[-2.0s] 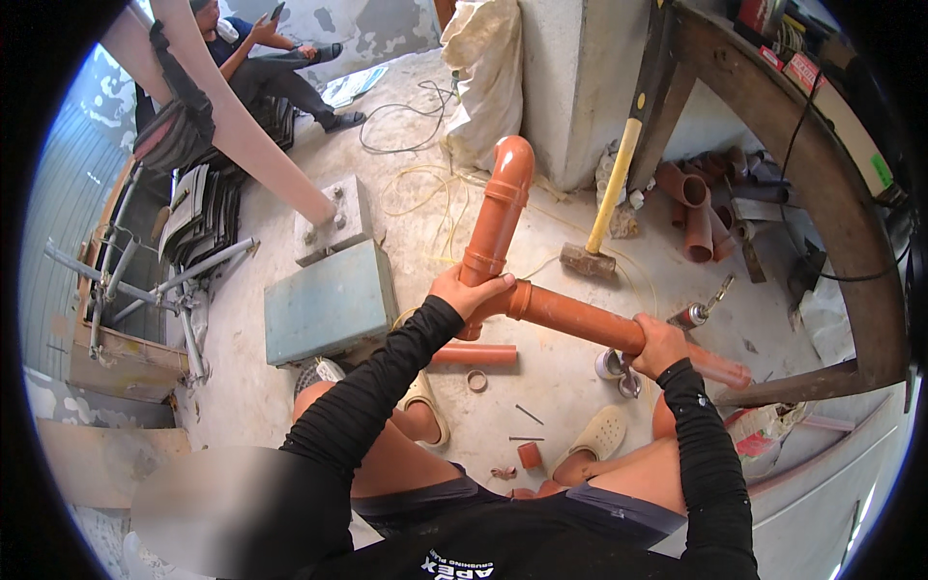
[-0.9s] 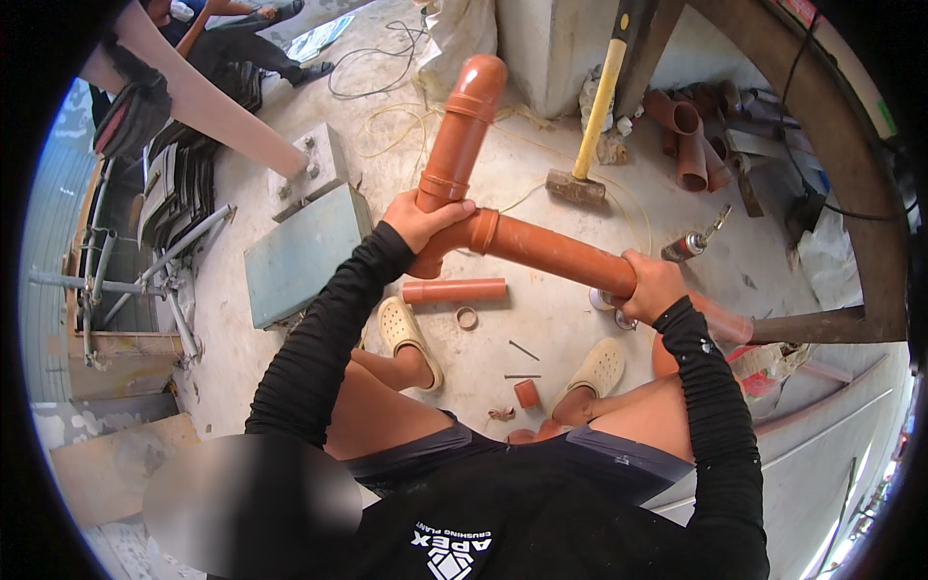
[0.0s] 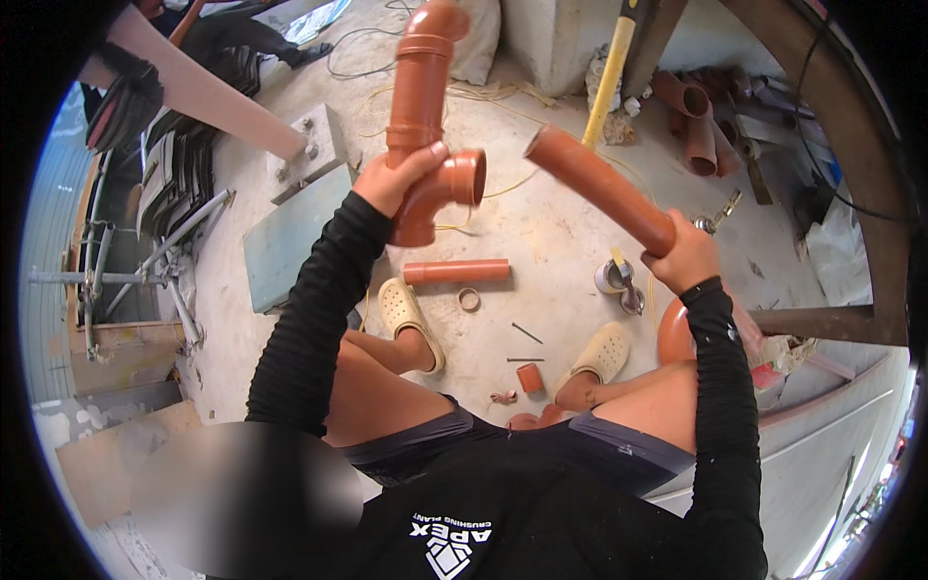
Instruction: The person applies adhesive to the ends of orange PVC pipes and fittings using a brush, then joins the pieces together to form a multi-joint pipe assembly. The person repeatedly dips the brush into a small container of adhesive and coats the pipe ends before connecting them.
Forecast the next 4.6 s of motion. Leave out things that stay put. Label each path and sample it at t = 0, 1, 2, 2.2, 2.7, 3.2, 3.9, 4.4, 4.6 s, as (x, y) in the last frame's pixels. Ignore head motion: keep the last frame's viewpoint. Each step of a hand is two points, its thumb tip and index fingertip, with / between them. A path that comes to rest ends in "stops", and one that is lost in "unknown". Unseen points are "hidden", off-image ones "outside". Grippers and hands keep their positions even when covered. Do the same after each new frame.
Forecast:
orange PVC tee and elbow assembly: (416, 128) (384, 98) (440, 113) (434, 105) (439, 110) (441, 100) (404, 136) (341, 159) (349, 157)
long orange PVC pipe: (655, 232) (838, 321) (737, 532) (756, 554) (748, 544) (745, 517) (719, 205) (578, 304) (589, 319)
left hand: (434, 156)/(435, 162) (395, 92)/(425, 114) (445, 107)/(451, 122) (437, 98)/(445, 115) (448, 101)/(464, 118) (457, 103)/(468, 112) (377, 50)/(404, 65) (293, 71)/(319, 76) (300, 69)/(327, 71)
right hand: (648, 255)/(663, 222) (789, 309)/(811, 301) (746, 511)/(744, 530) (772, 537)/(767, 553) (754, 521)/(746, 537) (746, 495)/(738, 515) (697, 195)/(722, 176) (576, 319)/(590, 294) (591, 339)/(603, 312)

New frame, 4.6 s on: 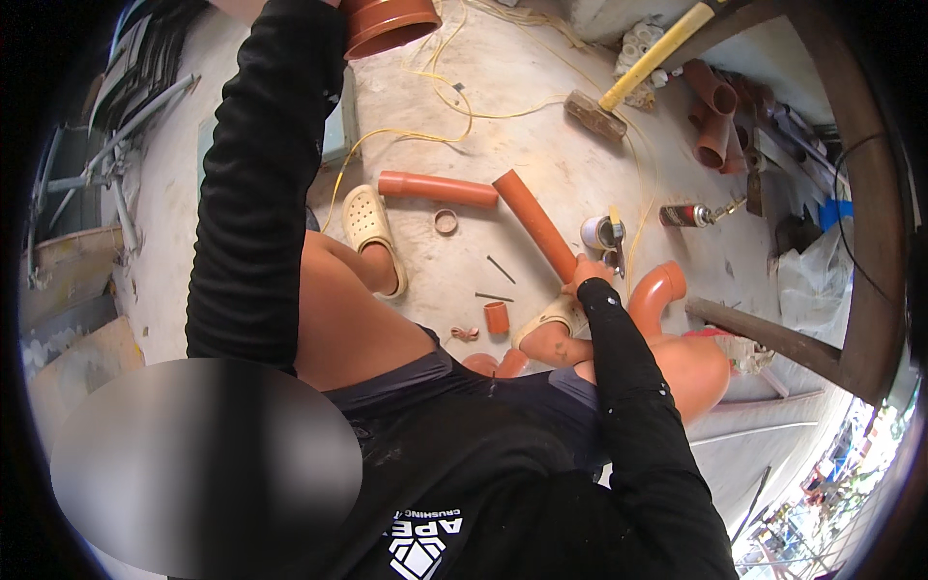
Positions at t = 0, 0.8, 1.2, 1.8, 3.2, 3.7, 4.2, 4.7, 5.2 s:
orange PVC tee and elbow assembly: (389, 20) (418, 22) (392, 27) (464, 7) (515, 65) (521, 74) (533, 74) (544, 74) (550, 80)
dark-handled adhesive brush: (619, 242) (619, 242) (619, 242) (619, 242) (646, 236) (635, 236) (635, 239) stops
left hand: outside outside outside outside (548, 79)/(518, 89) (554, 84)/(525, 94) (561, 88)/(529, 100) (573, 92)/(537, 104) (579, 98)/(548, 110)
right hand: (565, 290)/(581, 265) (563, 277)/(579, 255) (570, 279)/(576, 274) (566, 261)/(573, 256) (646, 232)/(651, 238) (634, 232)/(639, 237) (625, 229)/(626, 234) (652, 241)/(639, 249) (659, 248)/(645, 254)

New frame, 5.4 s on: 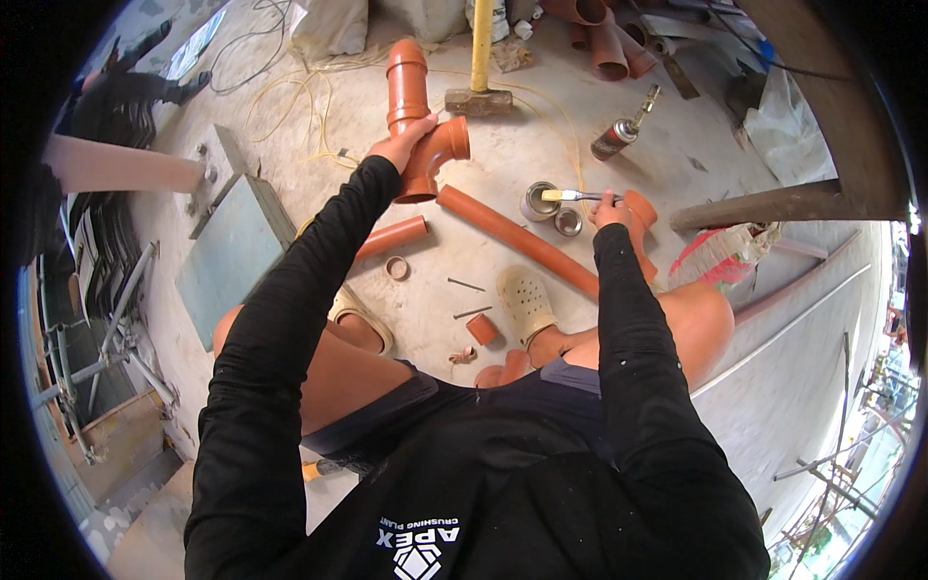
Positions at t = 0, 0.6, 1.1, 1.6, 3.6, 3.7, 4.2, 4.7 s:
orange PVC tee and elbow assembly: (410, 116) (459, 119) (504, 109) (501, 85) (287, 106) (273, 111) (242, 148) (243, 144)
dark-handled adhesive brush: (583, 196) (596, 182) (625, 152) (630, 117) (664, 178) (657, 203) (674, 193) (628, 185)
left hand: (429, 119)/(424, 140) (480, 126)/(465, 148) (527, 111)/(521, 133) (513, 88)/(522, 112) (420, 182)/(416, 44) (400, 190)/(402, 45) (360, 207)/(347, 53) (371, 156)/(362, 51)
right hand: (606, 187)/(598, 201) (626, 176)/(619, 190) (674, 155)/(659, 165) (683, 123)/(660, 120) (694, 241)/(713, 204) (697, 261)/(705, 214) (729, 259)/(723, 205) (734, 200)/(681, 165)

